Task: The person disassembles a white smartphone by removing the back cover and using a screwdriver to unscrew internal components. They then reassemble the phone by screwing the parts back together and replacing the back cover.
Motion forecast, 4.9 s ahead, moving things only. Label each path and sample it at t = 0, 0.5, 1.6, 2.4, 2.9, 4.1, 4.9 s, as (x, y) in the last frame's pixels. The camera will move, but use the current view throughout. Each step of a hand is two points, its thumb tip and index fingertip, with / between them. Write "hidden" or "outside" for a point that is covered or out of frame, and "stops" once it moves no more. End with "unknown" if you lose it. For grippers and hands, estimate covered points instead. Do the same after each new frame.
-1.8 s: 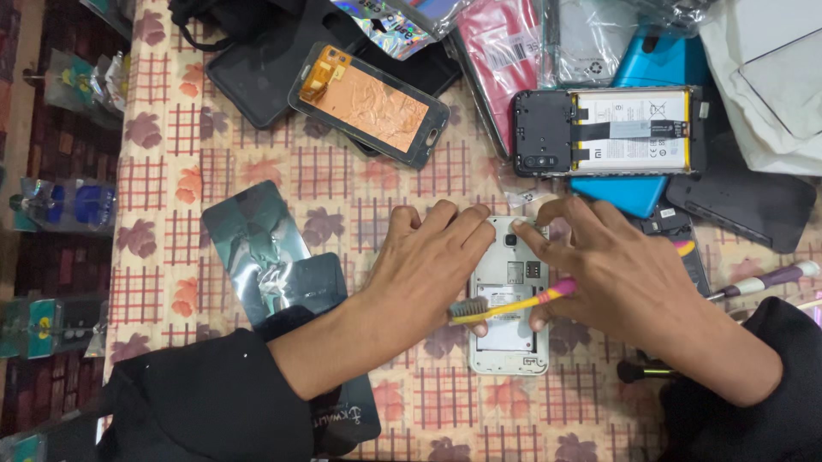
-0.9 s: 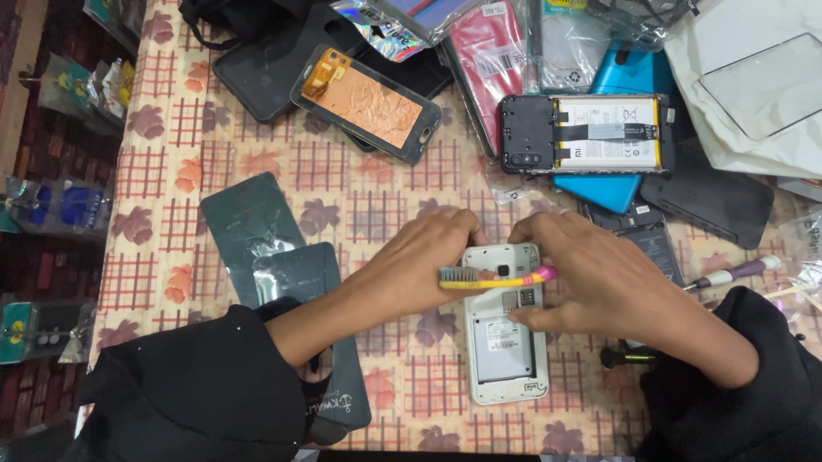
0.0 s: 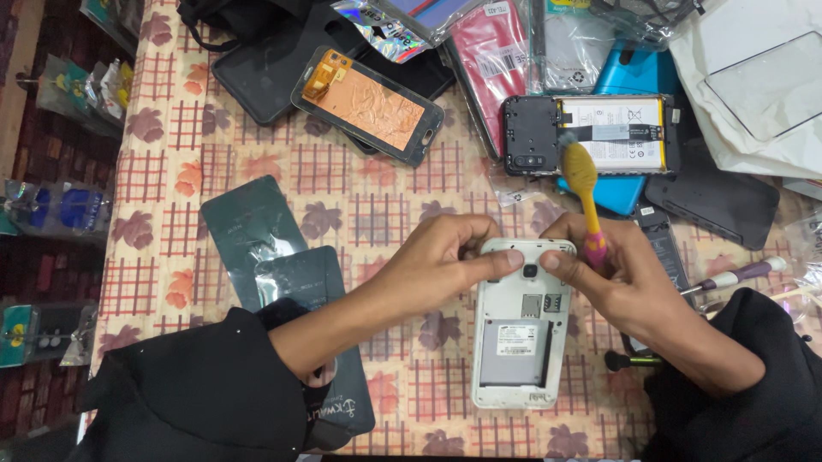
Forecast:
white smartphone body: (521, 325) (555, 320) (569, 315) (541, 297) (545, 317) (528, 279) (539, 307)
yellow and pink toothbrush: (592, 234) (670, 319) (740, 362) (657, 425) (669, 408) (601, 376) (630, 395)
left hand: (520, 262)/(493, 276) (556, 339)/(536, 308) (544, 341)/(548, 300) (558, 387)/(545, 398) (560, 383)/(561, 362) (525, 341)/(522, 336) (514, 362)/(518, 346)
right hand: (539, 257)/(541, 263) (572, 338)/(562, 295) (638, 326)/(612, 289) (596, 397)/(605, 380) (576, 362)/(600, 335) (585, 320)/(564, 317) (542, 372)/(565, 337)

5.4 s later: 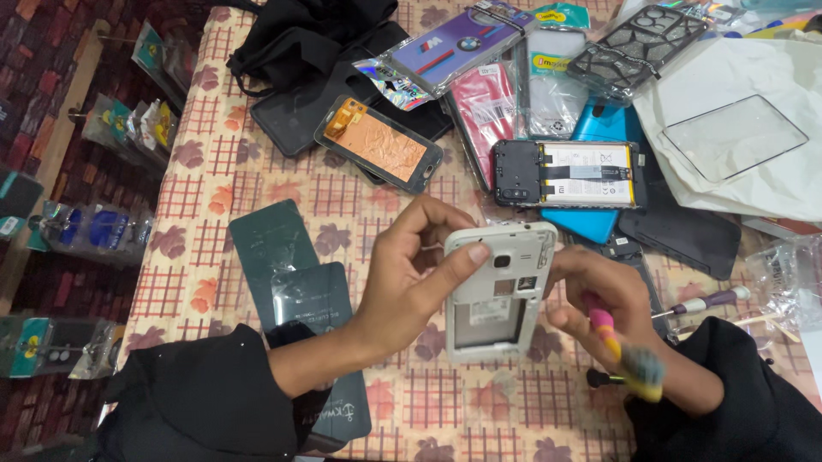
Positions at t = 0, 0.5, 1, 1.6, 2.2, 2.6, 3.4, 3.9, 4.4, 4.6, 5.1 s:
white smartphone body: (498, 290) (517, 330) (536, 330) (540, 331) (516, 276) (533, 309) (526, 303) (511, 233) (534, 349) (551, 375) (535, 354)
yellow and pink toothbrush: (609, 338) (599, 367) (611, 407) (620, 370) (609, 379) (594, 380) (589, 336) (633, 249) (572, 286) (595, 305) (606, 387)
left hand: (478, 253)/(468, 236) (529, 348)/(520, 317) (533, 372)/(540, 363) (532, 357)/(527, 327) (502, 334)/(517, 323) (505, 355)/(515, 326) (512, 317)/(507, 294) (459, 239)/(463, 154) (522, 354)/(541, 339) (530, 414)/(537, 376) (527, 370)/(528, 337)
right hand: (546, 316)/(539, 276) (547, 323)/(549, 309) (567, 358)/(566, 349) (559, 329)/(575, 316) (530, 369)/(553, 334) (530, 347)/(547, 321) (534, 319)/(550, 277) (572, 265)/(556, 256) (574, 291)/(539, 260) (572, 285)/(559, 264) (546, 386)/(557, 326)

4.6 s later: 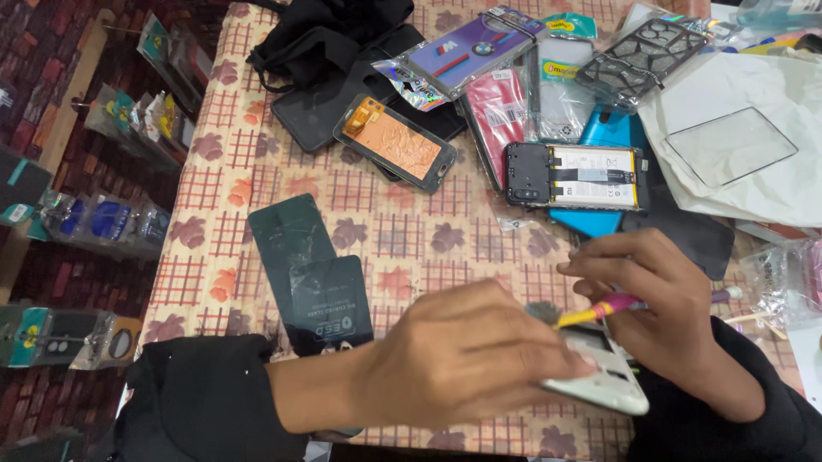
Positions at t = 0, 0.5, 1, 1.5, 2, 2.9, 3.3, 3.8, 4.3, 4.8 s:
white smartphone body: (584, 366) (557, 349) (551, 334) (543, 337) (553, 341) (545, 328) (544, 331) (517, 259) (531, 274) (547, 331)
yellow and pink toothbrush: (610, 305) (622, 380) (609, 384) (620, 401) (622, 396) (629, 388) (621, 401) (634, 209) (615, 235) (696, 265)
left hand: (561, 404)/(573, 366) (549, 365)/(553, 332) (552, 379)/(545, 352) (521, 374)/(523, 361) (545, 353)/(536, 334) (547, 378)/(543, 369) (545, 367)/(532, 359) (506, 257)/(491, 241) (525, 273)/(522, 253) (542, 357)/(528, 332)
right hand: (587, 286)/(577, 265) (565, 381)/(579, 323) (574, 343)/(591, 330) (561, 405)/(573, 360) (570, 345)/(585, 331) (587, 377)/(586, 368) (599, 362)/(577, 359) (617, 239)/(625, 212) (590, 266)/(583, 228) (561, 326)/(568, 307)

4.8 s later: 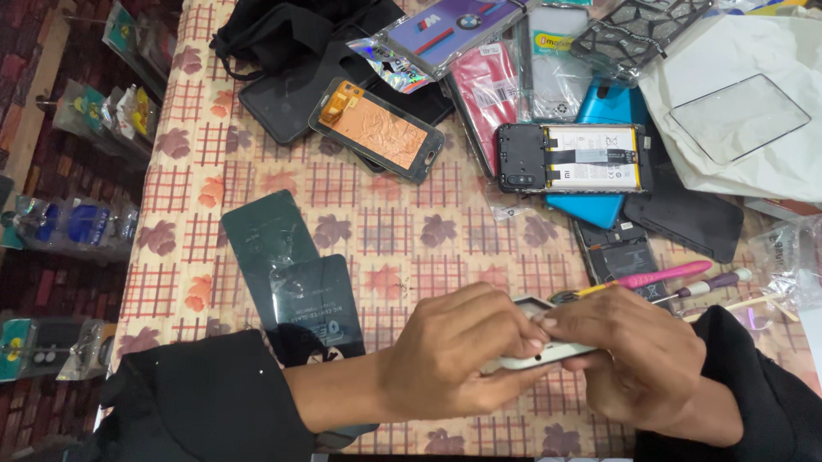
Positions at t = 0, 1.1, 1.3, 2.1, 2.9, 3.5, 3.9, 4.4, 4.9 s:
white smartphone body: (542, 344) (539, 330) (542, 328) (561, 375) (551, 352) (563, 393) (544, 346) (539, 315) (525, 262)
left hand: (537, 373)/(521, 348) (537, 337)/(548, 312) (531, 352)/(547, 303) (547, 396)/(558, 318) (561, 377)/(542, 339) (556, 406)/(522, 392) (548, 360)/(517, 342) (550, 351)/(557, 287) (513, 281)/(499, 240)
right hand: (558, 337)/(564, 317) (581, 299)/(573, 289) (578, 318)/(561, 288) (602, 369)/(587, 357) (603, 347)/(569, 324) (588, 389)/(581, 366) (586, 345)/(574, 305) (565, 287)/(567, 262) (547, 293)/(539, 243)

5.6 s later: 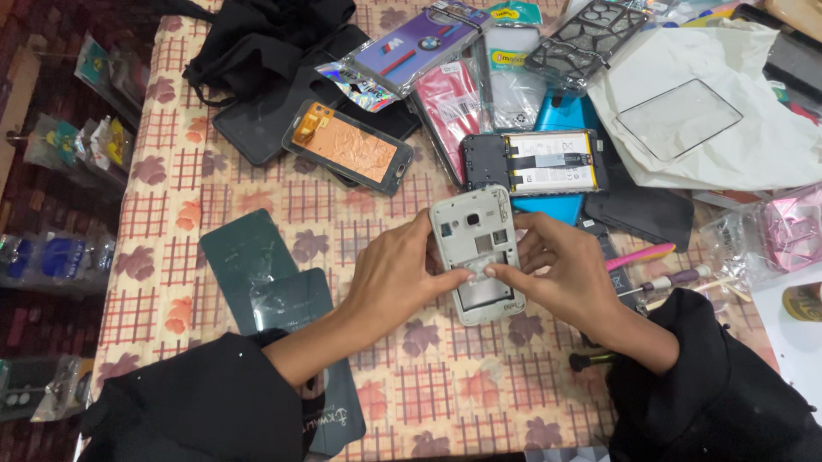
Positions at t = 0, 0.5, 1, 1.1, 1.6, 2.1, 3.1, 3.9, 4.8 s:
white smartphone body: (478, 254) (478, 255) (487, 271) (495, 276) (526, 315) (506, 290) (493, 283) (486, 233) (505, 204)
left hand: (465, 275)/(442, 229) (460, 271)/(439, 231) (472, 283)/(460, 233) (473, 295)/(466, 249) (492, 334)/(510, 304) (512, 359)/(515, 350) (483, 281)/(471, 266) (467, 246)/(472, 238) (487, 282)/(478, 258)
right hand: (493, 270)/(505, 226) (492, 268)/(507, 217) (515, 245)/(510, 224) (522, 247)/(516, 221) (528, 310)/(543, 290) (533, 341)/(542, 345) (522, 283)/(523, 272) (514, 291)/(505, 266) (527, 264)/(519, 239)

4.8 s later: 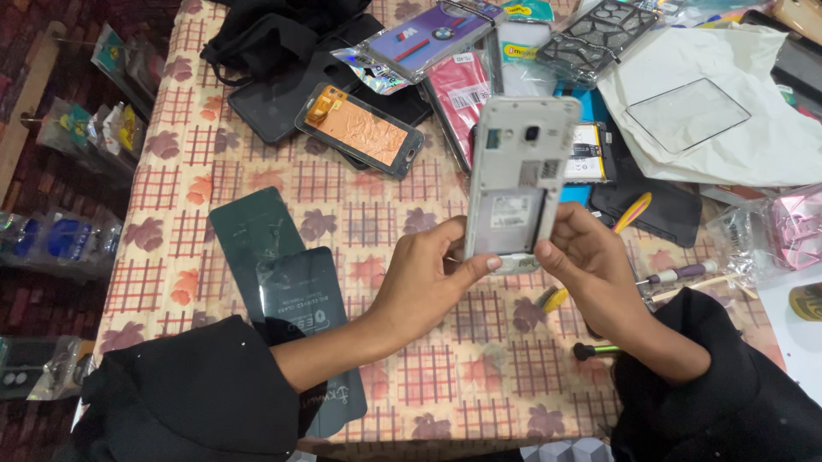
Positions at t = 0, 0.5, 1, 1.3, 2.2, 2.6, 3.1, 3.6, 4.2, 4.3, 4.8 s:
white smartphone body: (516, 187) (522, 206) (495, 162) (490, 229) (475, 268) (489, 283) (497, 298) (487, 305) (514, 325) (516, 338) (551, 333)
phone display with copper backing: (360, 128) (360, 128) (360, 128) (360, 128) (360, 128) (360, 128) (360, 128) (362, 114) (369, 116) (370, 113) (479, 280)
left hand: (498, 260)/(488, 240) (493, 288)/(487, 260) (483, 251)/(472, 216) (483, 301)/(476, 265) (465, 338)/(457, 302) (485, 367)/(463, 331) (485, 387)/(475, 308) (324, 125)/(303, 108) (329, 101)/(306, 92) (334, 97)/(313, 87) (451, 238)/(463, 214)
right hand: (536, 246)/(529, 224) (525, 264)/(527, 227) (637, 205)/(654, 154) (650, 227)/(648, 190) (562, 265)/(555, 229) (511, 292)/(511, 229) (514, 309)/(505, 233) (547, 289)/(532, 263) (571, 309)/(550, 280) (564, 323)/(547, 293) (580, 316)/(597, 281)

